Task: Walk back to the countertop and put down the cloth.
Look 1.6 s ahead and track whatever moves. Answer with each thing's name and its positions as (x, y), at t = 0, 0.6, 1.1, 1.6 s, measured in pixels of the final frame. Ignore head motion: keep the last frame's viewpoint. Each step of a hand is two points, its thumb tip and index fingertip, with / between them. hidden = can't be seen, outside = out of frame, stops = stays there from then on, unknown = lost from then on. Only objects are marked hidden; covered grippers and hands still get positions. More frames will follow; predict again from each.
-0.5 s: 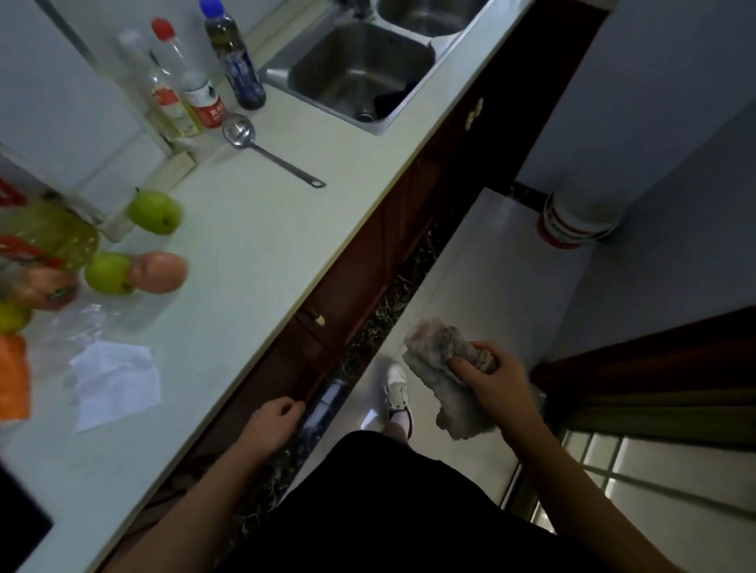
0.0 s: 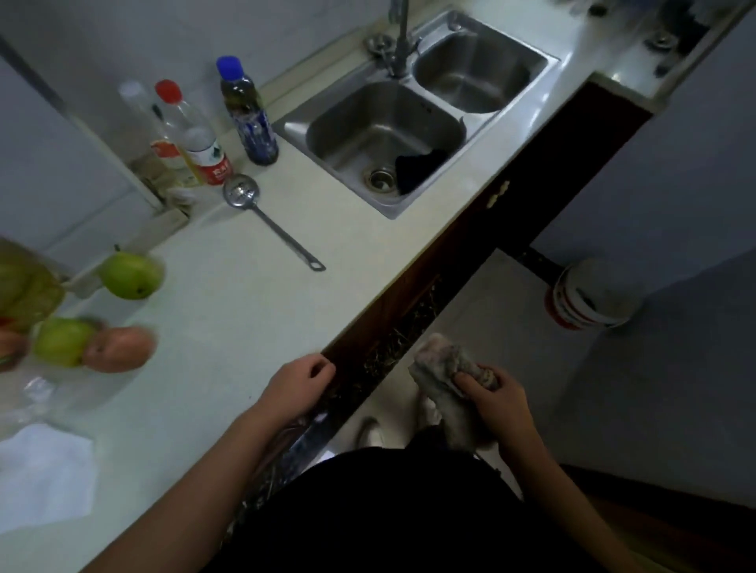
gray cleaning cloth: (449, 384) (310, 282) (178, 286) (187, 287)
left hand: (331, 367)/(332, 378) (278, 446)/(295, 460) (250, 453)/(270, 457) (252, 453)/(273, 458)
right hand: (453, 373)/(460, 374) (303, 273)/(307, 267) (184, 282)/(169, 268) (228, 290)/(203, 267)

